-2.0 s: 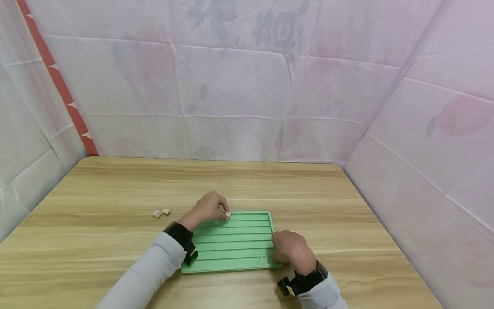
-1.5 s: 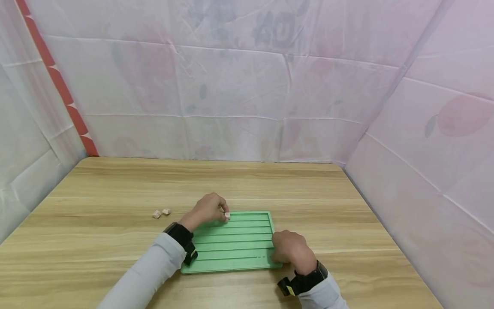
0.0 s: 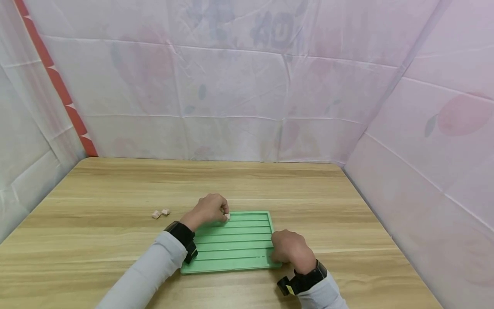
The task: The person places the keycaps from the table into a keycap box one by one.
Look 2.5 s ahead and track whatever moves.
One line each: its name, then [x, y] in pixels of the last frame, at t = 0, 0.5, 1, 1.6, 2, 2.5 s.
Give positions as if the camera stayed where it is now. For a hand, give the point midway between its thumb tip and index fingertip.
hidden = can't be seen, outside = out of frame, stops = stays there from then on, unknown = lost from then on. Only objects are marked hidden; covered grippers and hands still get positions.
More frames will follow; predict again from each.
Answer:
left hand: [234, 221] [233, 221] [235, 219] [235, 214] [227, 212] [213, 213]

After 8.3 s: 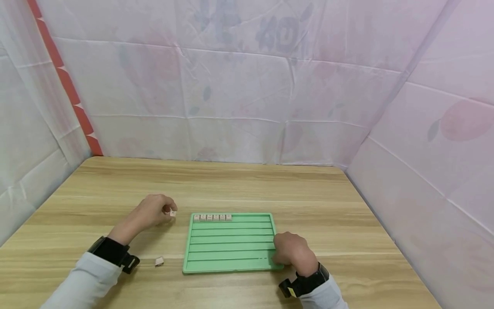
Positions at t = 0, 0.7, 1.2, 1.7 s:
small pale pink keycap: [173, 214] [174, 214] [176, 212] [182, 210]

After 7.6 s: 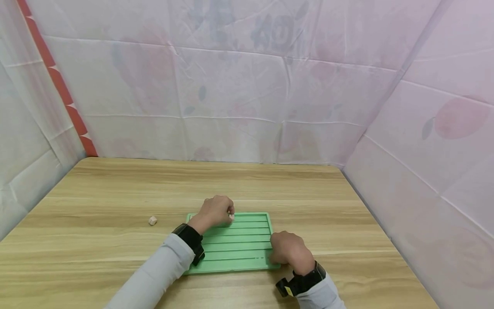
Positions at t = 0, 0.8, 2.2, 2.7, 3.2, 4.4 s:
left hand: [239, 220] [241, 219] [218, 216] [208, 217] [193, 218] [171, 221]

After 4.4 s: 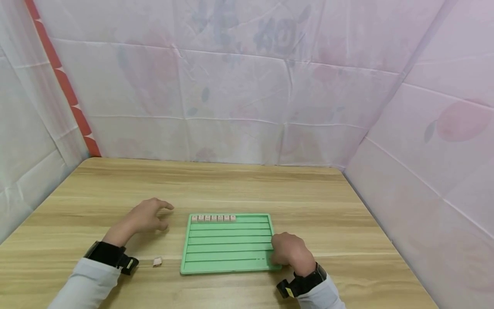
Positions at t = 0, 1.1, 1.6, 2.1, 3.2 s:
left hand: [173, 221] [165, 230] [164, 223] [167, 220] [170, 221]

